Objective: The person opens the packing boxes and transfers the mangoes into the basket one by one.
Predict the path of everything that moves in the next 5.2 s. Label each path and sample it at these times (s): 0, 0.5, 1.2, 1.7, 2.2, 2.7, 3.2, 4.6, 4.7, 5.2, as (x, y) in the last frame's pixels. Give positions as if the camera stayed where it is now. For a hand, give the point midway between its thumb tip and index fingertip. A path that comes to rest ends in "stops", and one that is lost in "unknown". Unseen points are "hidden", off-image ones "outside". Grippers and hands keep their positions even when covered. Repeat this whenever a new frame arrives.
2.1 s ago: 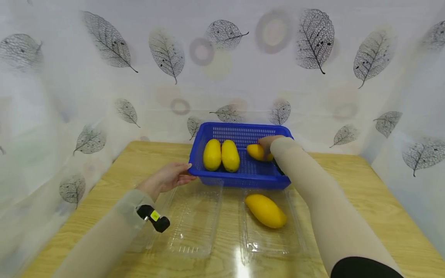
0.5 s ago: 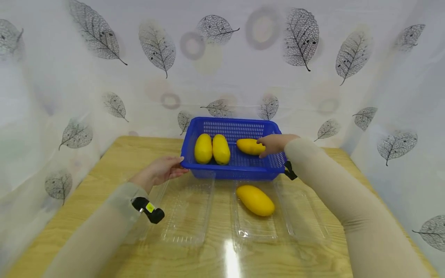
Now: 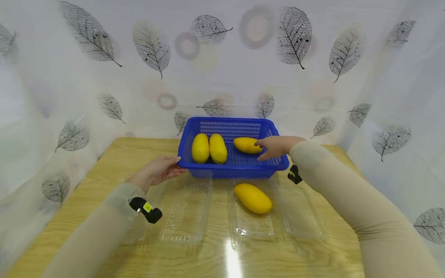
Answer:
right hand: (255, 153) (253, 160) (253, 168) (251, 172) (248, 178) (249, 192) (247, 194) stops

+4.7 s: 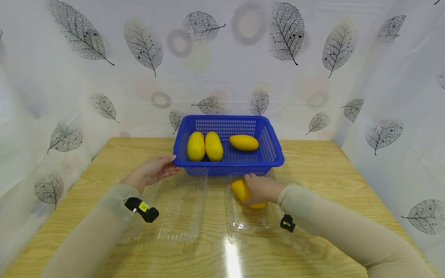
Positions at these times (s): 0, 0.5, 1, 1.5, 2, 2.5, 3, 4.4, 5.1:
large yellow mango: (250, 193) (252, 194) (254, 194) (256, 193) (259, 192) (260, 189) (260, 175) (256, 155) (254, 152)
right hand: (245, 192) (246, 192) (249, 192) (252, 191) (253, 190) (256, 186) (255, 172) (252, 153) (250, 150)

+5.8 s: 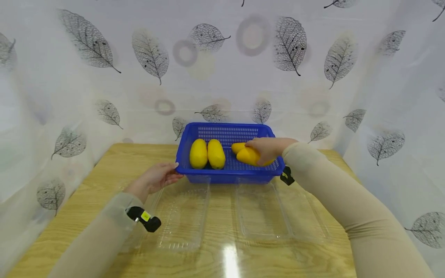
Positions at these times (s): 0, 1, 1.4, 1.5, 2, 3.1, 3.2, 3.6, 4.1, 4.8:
large yellow mango: (255, 157) (253, 155) (252, 156) (252, 156) (250, 153) (248, 158) (249, 160) stops

